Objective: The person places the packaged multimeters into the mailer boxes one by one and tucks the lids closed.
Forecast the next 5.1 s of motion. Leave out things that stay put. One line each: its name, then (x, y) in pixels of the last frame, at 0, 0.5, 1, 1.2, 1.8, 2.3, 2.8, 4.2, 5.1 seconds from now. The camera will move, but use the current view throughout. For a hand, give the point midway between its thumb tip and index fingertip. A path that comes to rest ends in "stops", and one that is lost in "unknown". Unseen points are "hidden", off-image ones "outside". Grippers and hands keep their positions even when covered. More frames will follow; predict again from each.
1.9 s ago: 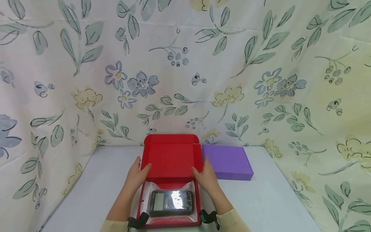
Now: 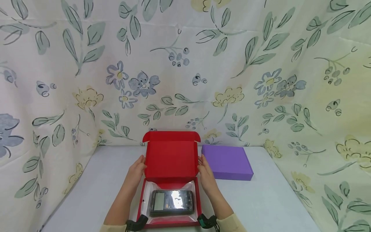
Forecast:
red mailer box: (171, 180) (171, 180) (171, 181) (171, 182) (170, 186) (170, 189) (169, 195) (169, 203) (169, 205)
left hand: (144, 161) (142, 161) (139, 162) (138, 164) (136, 168) (134, 171) (134, 178) (138, 191) (139, 196)
right hand: (200, 161) (202, 161) (204, 162) (204, 163) (204, 167) (206, 172) (206, 179) (198, 193) (197, 196)

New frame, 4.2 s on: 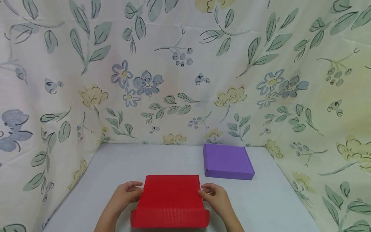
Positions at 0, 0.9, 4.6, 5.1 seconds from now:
left hand: (141, 188) (141, 193) (142, 225) (142, 225)
right hand: (199, 191) (199, 194) (201, 219) (201, 221)

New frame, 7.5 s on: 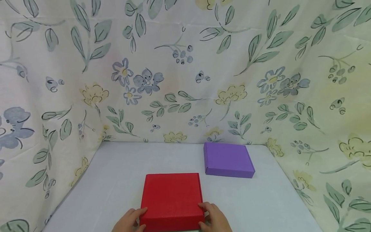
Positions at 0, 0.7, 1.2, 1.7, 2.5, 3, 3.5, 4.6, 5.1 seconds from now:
red mailer box: (172, 201) (172, 200) (172, 198) (172, 196) (171, 187) (172, 179) (173, 172) (178, 161) (181, 159)
left hand: (146, 223) (147, 223) (146, 219) (146, 217) (146, 205) (147, 196) (149, 185) (156, 172) (159, 169)
right hand: (198, 218) (197, 218) (196, 216) (197, 213) (196, 201) (196, 192) (196, 184) (198, 173) (201, 171)

